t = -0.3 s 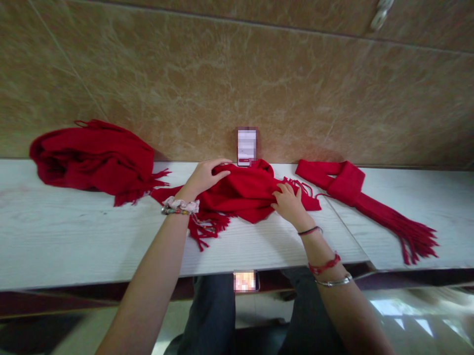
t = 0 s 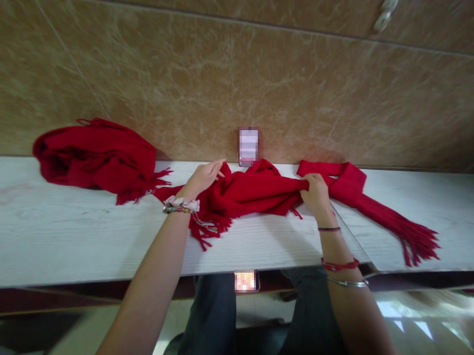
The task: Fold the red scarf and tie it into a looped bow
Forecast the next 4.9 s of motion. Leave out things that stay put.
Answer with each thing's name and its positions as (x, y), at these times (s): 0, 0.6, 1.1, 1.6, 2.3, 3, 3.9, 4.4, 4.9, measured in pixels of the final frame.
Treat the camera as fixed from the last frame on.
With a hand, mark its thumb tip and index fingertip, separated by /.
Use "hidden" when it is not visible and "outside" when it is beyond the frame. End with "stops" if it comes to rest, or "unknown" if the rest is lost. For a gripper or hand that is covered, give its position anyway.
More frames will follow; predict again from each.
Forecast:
red fringed scarf: (244, 193) (249, 201) (265, 197) (263, 203) (267, 206) (270, 206) (256, 197) (251, 198) (251, 200)
left hand: (220, 164)/(226, 162) (235, 183)/(238, 173) (230, 180)/(238, 174) (253, 196)/(261, 187) (256, 200)/(260, 180) (256, 191)/(258, 174) (237, 181)/(238, 174) (229, 179)/(227, 178) (241, 183)/(238, 183)
right hand: (305, 191)/(296, 182) (268, 204)/(265, 204) (310, 180)/(304, 179) (280, 198)/(278, 201) (274, 193)/(269, 190) (289, 179)/(285, 182) (281, 190)/(277, 189) (271, 202)/(272, 208) (266, 190)/(262, 185)

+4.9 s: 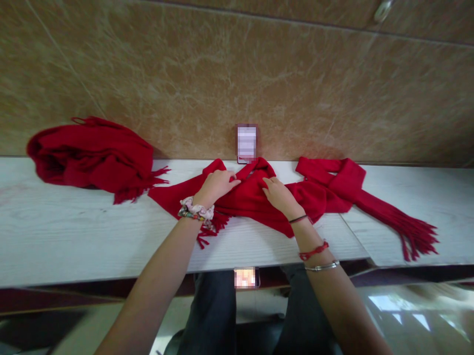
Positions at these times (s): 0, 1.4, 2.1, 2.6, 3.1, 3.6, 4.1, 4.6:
left hand: (240, 181)/(236, 180) (239, 183)/(237, 179) (235, 183)/(240, 177) (205, 180)/(215, 180) (234, 180)/(237, 175) (221, 187)/(226, 191) (233, 173)/(237, 173) (234, 181)/(228, 191)
right hand: (265, 187)/(261, 182) (267, 189)/(265, 190) (273, 185)/(270, 187) (287, 189)/(283, 191) (259, 184)/(256, 184) (278, 189)/(278, 193) (270, 175)/(266, 178) (279, 183)/(277, 178)

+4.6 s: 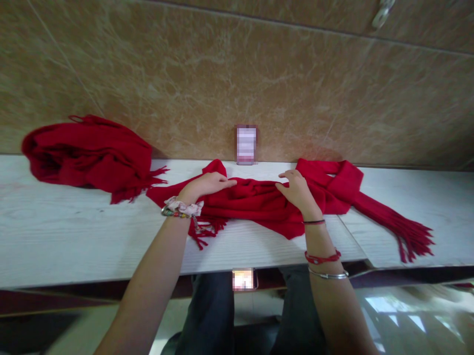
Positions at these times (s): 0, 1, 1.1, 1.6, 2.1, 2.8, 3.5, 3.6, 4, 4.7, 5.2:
left hand: (233, 182)/(227, 193) (224, 175)/(224, 181) (228, 170)/(226, 180) (246, 182)/(243, 184) (240, 185)/(241, 182) (234, 180)/(234, 174) (236, 178)/(238, 174) (230, 176)/(233, 171) (202, 179)/(202, 169) (227, 175)/(230, 173) (224, 174)/(227, 175)
right hand: (278, 184)/(276, 180) (288, 186)/(284, 186) (284, 183)/(280, 179) (270, 181)/(266, 179) (277, 177)/(272, 180) (271, 180)/(267, 172) (267, 179)/(263, 182) (272, 177)/(268, 180) (290, 182)/(286, 180) (266, 172)/(261, 166) (253, 171)/(251, 172)

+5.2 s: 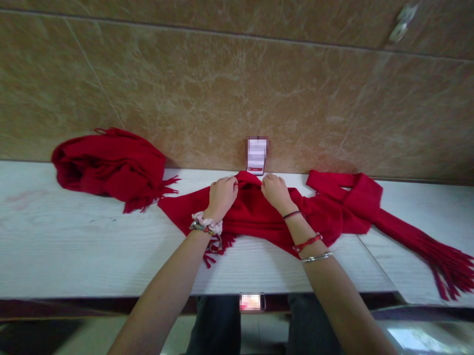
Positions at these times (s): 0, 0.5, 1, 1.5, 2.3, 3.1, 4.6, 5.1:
left hand: (234, 185)/(236, 186) (204, 184)/(206, 175) (237, 185)/(238, 187) (241, 189)/(241, 185) (233, 183)/(237, 184) (229, 183)/(233, 182) (231, 191)/(228, 193) (228, 198)/(227, 198)
right hand: (264, 183)/(262, 183) (301, 190)/(298, 188) (280, 192)/(278, 185) (284, 189)/(280, 187) (275, 190)/(269, 189) (275, 188)/(270, 181) (265, 192)/(260, 194) (274, 178)/(269, 179)

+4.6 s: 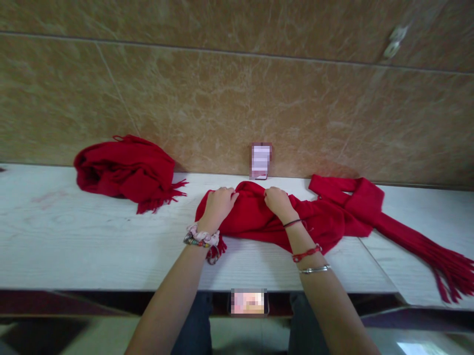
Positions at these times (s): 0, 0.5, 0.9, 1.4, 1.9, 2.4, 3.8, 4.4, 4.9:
red fringed scarf: (261, 215) (264, 216) (269, 216) (263, 222) (277, 211) (275, 214) (273, 211) (278, 223) (276, 220)
left hand: (237, 194)/(234, 196) (234, 201)/(233, 201) (233, 203)/(234, 208) (235, 210)/(233, 205) (220, 203)/(219, 196) (236, 204)/(238, 194) (218, 194)/(224, 191) (268, 191)/(263, 193) (245, 179)/(247, 178)
right hand: (269, 196)/(265, 198) (278, 183)/(273, 183) (300, 187)/(294, 188) (253, 196)/(248, 193) (304, 175)/(300, 176) (273, 189)/(269, 180) (284, 166)/(277, 155) (295, 184)/(288, 173) (313, 187)/(308, 177)

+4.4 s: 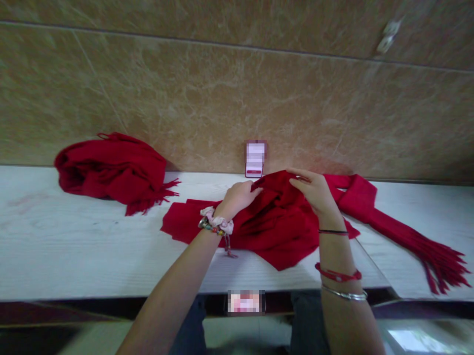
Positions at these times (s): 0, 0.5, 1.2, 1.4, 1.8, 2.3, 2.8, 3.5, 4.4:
red fringed scarf: (273, 221) (271, 218) (258, 222) (256, 221) (257, 224) (261, 220) (263, 219) (232, 216) (212, 204)
left hand: (262, 189)/(257, 191) (238, 177)/(241, 176) (230, 199)/(231, 189) (227, 199)/(235, 195) (215, 197)/(222, 188) (229, 221)/(240, 196) (229, 209)/(236, 182) (178, 200)/(193, 194) (172, 182)/(187, 179)
right hand: (289, 182)/(282, 171) (307, 184)/(302, 174) (270, 194)/(263, 192) (274, 187)/(269, 192) (292, 198)/(289, 199) (281, 186)/(277, 187) (285, 205)/(283, 183) (268, 201)/(261, 192) (268, 212)/(268, 209)

